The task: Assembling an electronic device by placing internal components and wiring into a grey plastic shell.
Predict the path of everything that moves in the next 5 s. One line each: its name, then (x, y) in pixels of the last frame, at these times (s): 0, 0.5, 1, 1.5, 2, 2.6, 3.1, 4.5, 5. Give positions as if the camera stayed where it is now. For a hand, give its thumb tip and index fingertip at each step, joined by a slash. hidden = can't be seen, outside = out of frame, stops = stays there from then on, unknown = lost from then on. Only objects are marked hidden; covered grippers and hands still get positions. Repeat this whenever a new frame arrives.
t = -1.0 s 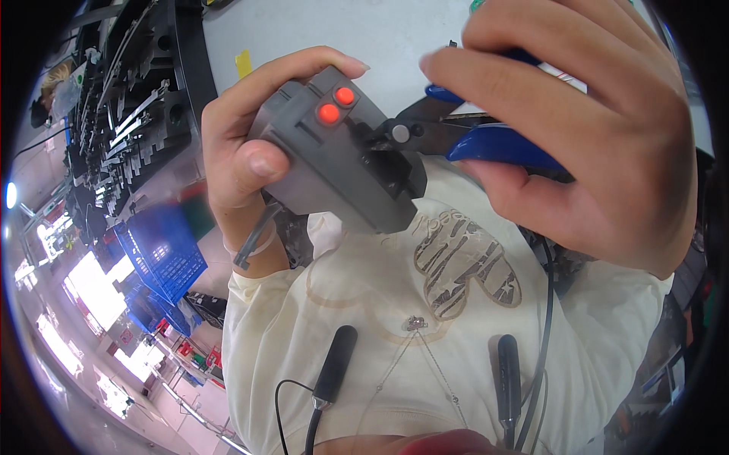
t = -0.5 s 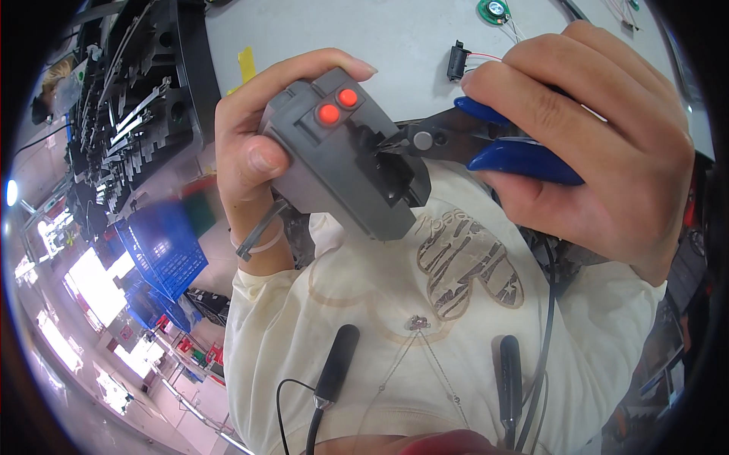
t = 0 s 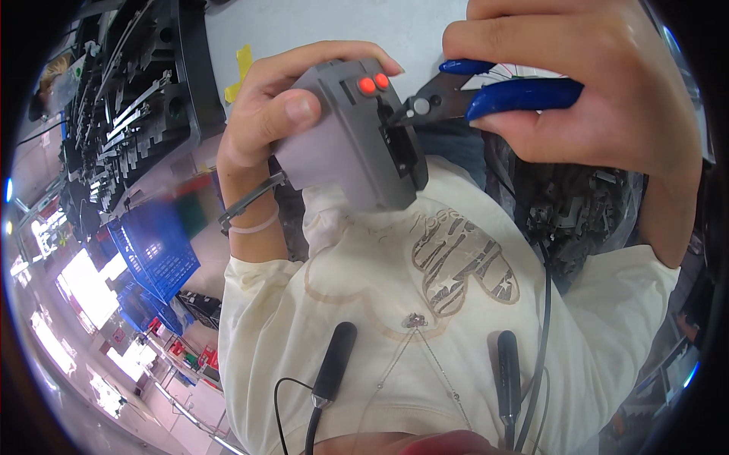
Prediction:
grey plastic shell with two orange buttons: (347, 136) (356, 145) (367, 171) (380, 177) (358, 166) (327, 133) (349, 125) (374, 122) (371, 53)
blue-handled flush cutters: (478, 93) (484, 141) (496, 124) (495, 120) (560, 22) (384, 6) outside stops
left hand: (303, 111)/(378, 69) (317, 127)/(383, 83) (325, 145)/(407, 97) (346, 147)/(428, 119) (303, 128)/(396, 101) (250, 122)/(340, 57) (286, 123)/(343, 70) (271, 71)/(366, 57) (349, 103)/(320, 61)
right hand: (537, 138)/(486, 68) (536, 159)/(501, 94) (520, 152)/(487, 107) (524, 168)/(488, 127) (546, 40)/outside (385, 29)/outside (382, 186)/(399, 95) (414, 145)/(392, 41) (393, 111)/(418, 4)

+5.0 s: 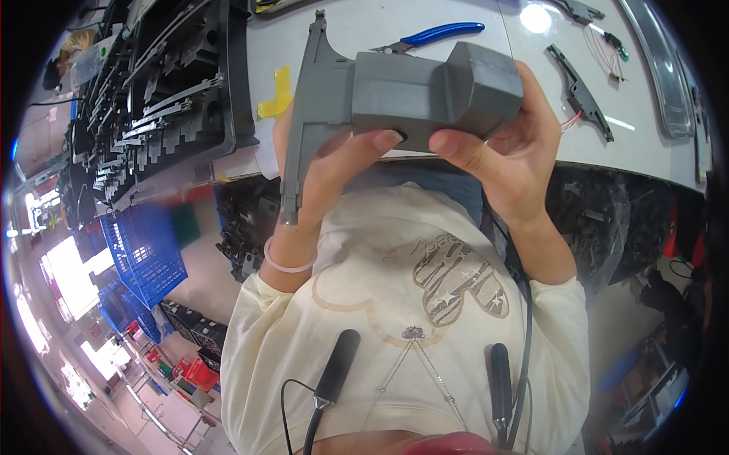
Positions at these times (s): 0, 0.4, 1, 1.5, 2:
grey plastic shell with two orange buttons: (410, 97) (393, 81) (118, 89) (108, 115) (143, 101)
left hand: (384, 137)/(361, 95) (299, 154)/(253, 76) (70, 131)/(58, 115) (82, 126)/(86, 106) (125, 101)/(130, 87)
right hand: (426, 148)/(454, 62) (433, 46)/(400, 26) (344, 27)/(315, 36) (358, 37)/(339, 62) (344, 69)/(337, 84)

